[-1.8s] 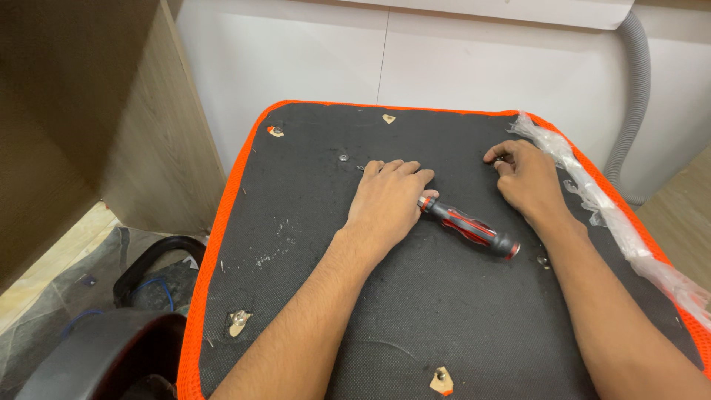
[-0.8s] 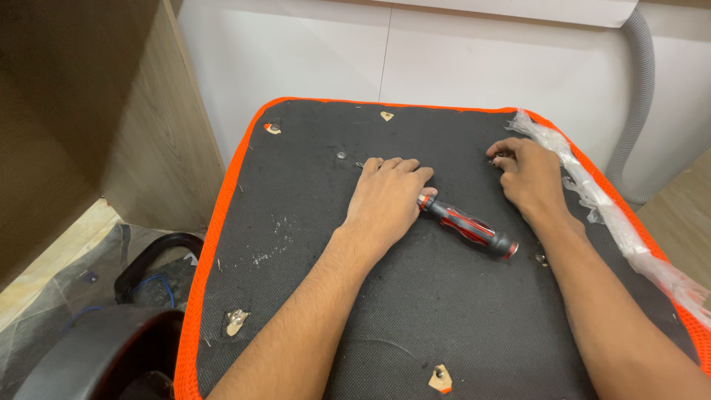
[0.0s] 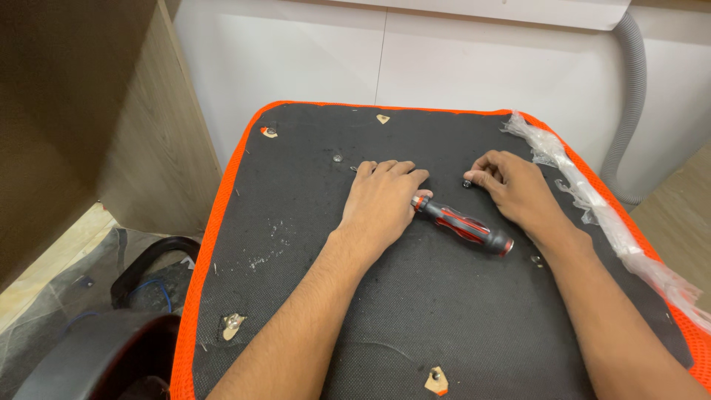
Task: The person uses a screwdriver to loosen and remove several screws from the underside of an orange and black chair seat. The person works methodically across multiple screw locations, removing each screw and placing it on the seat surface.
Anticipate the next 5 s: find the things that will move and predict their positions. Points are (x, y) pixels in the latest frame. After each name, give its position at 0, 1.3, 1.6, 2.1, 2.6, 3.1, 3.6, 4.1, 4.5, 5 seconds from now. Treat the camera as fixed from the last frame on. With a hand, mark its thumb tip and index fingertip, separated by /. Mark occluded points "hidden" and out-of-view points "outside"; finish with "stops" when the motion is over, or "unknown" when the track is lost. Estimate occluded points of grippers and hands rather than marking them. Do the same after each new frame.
red and black screwdriver: (433, 210) (289, 152) (261, 145) (325, 127) (375, 91) (373, 92) (372, 103) (373, 101) (374, 102) (367, 95)
orange and black chair seat: (416, 258) (440, 253) (437, 254) (438, 280) stops
small metal screw: (468, 182) (569, 156) (576, 162) (484, 139) (395, 117) (391, 121) hidden hidden hidden hidden
left hand: (423, 197)/(420, 175) (270, 167)/(272, 132) (263, 154)/(259, 138) (308, 136)/(316, 118) (373, 104)/(371, 91) (382, 108)/(379, 105) (382, 116)/(377, 112) (382, 116)/(379, 111) (384, 114)/(379, 108) (377, 107)/(381, 104)
right hand: (467, 177)/(477, 174) (581, 162)/(570, 157) (583, 166)/(570, 168) (454, 135)/(453, 128) (393, 124)/(392, 118) (391, 127)/(392, 120) (389, 129)/(392, 131) (387, 130)/(392, 132) (389, 133)/(392, 133) (383, 142)/(375, 142)

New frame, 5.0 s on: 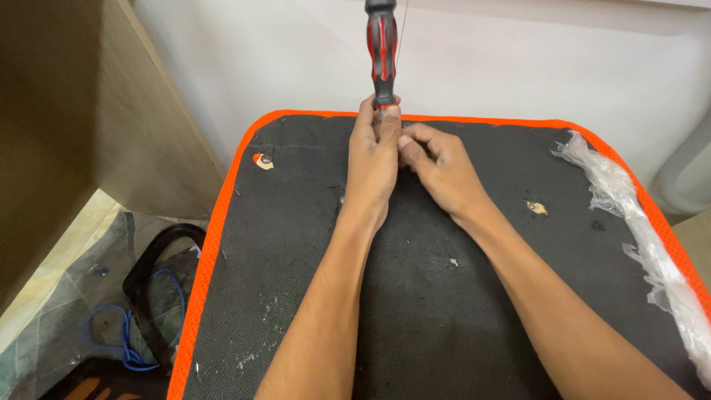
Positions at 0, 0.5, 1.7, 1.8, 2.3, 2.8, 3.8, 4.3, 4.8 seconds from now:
red and black screwdriver: (384, 89) (452, 73) (444, 40) (445, 40) (426, 41) (417, 42) (440, 41) (416, 45) (428, 40)
left hand: (395, 105)/(400, 98) (407, 101)/(411, 94) (417, 114)/(409, 118) (414, 113)/(409, 120) (414, 111)/(414, 108) (414, 114)/(415, 110) (418, 112)/(421, 108) stops
right hand: (401, 143)/(393, 141) (422, 122)/(419, 123) (414, 89)/(426, 92) (414, 88)/(415, 90) (409, 87)/(418, 95) (405, 84)/(412, 86) (415, 84)/(425, 90) (406, 85)/(412, 89) (410, 81)/(416, 85)

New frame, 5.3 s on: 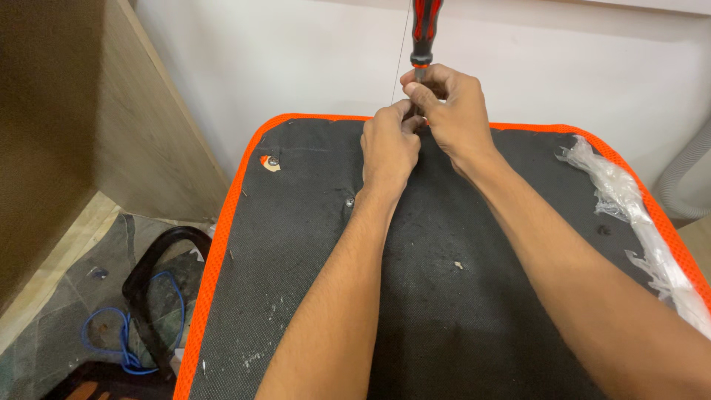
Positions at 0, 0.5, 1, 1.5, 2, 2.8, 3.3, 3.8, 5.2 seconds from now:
red and black screwdriver: (422, 50) (427, 49) (438, 51) (434, 56) (422, 55) (438, 57) (426, 54) (432, 49) (423, 51)
right hand: (409, 87)/(409, 88) (415, 88)/(409, 88) (415, 87)/(421, 89) (412, 89)/(418, 92) (410, 89)/(407, 90) (415, 68)/(437, 53) (410, 67)/(419, 49) (424, 54)/(417, 48) (416, 55)/(410, 45)

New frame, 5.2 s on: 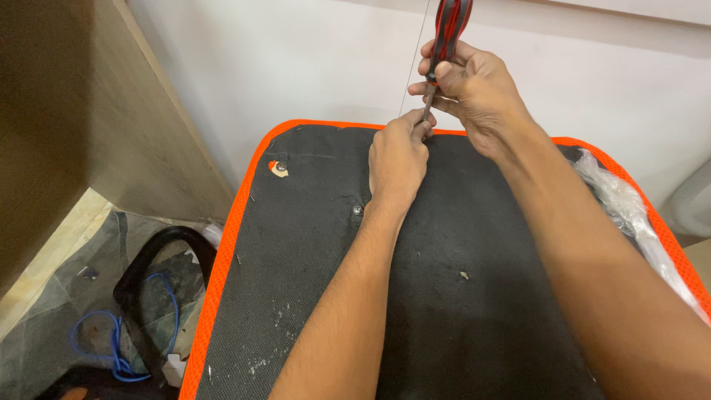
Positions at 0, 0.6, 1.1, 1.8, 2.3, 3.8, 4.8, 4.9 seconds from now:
red and black screwdriver: (438, 60) (437, 64) (449, 67) (429, 65) (503, 141) (510, 193) (629, 231) (629, 229)
orange and black chair seat: (459, 332) (459, 332) (459, 332) (459, 332) (459, 332) (475, 320) (460, 328) (460, 328)
left hand: (425, 122)/(431, 123) (424, 124)/(430, 126) (422, 128)/(428, 117) (422, 126)/(426, 117) (410, 129)/(418, 120) (347, 142)/(331, 125) (320, 160)/(286, 171) (319, 160)/(286, 175)
right hand: (431, 64)/(425, 53) (434, 61)/(421, 51) (430, 65)/(430, 59) (420, 62)/(416, 54) (508, 114)/(496, 129) (496, 183)/(505, 172) (604, 213)/(621, 219) (602, 208)/(617, 213)

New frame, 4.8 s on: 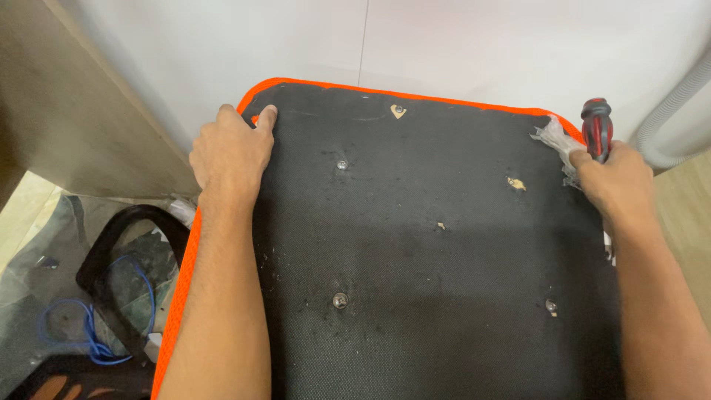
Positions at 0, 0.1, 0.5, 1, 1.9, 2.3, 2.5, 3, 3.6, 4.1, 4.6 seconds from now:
red and black screwdriver: (601, 172) (602, 170) (602, 156) (620, 143) (604, 153) (592, 150) (584, 156) (585, 161) (586, 167) (599, 164) (592, 163)
orange and black chair seat: (433, 280) (433, 280) (432, 289) (429, 286) (432, 294) (434, 289) (432, 290) (442, 301) (428, 279) (432, 286) (426, 261)
left hand: (272, 112)/(236, 128) (270, 113)/(236, 132) (270, 114)/(236, 131) (278, 115)/(241, 122) (269, 124)/(231, 130) (262, 132)/(221, 131) (266, 135)/(228, 133) (277, 120)/(240, 114) (275, 115)/(237, 110) (279, 112)/(242, 108) (279, 91)/(241, 86)
right hand: (577, 155)/(594, 161) (576, 151)/(591, 155) (578, 150)/(599, 160) (593, 140)/(616, 141) (577, 149)/(599, 150) (566, 144)/(581, 147) (558, 146)/(581, 149) (565, 157)/(574, 152) (563, 151)/(583, 160) (575, 152)/(605, 150) (569, 146)/(594, 152)

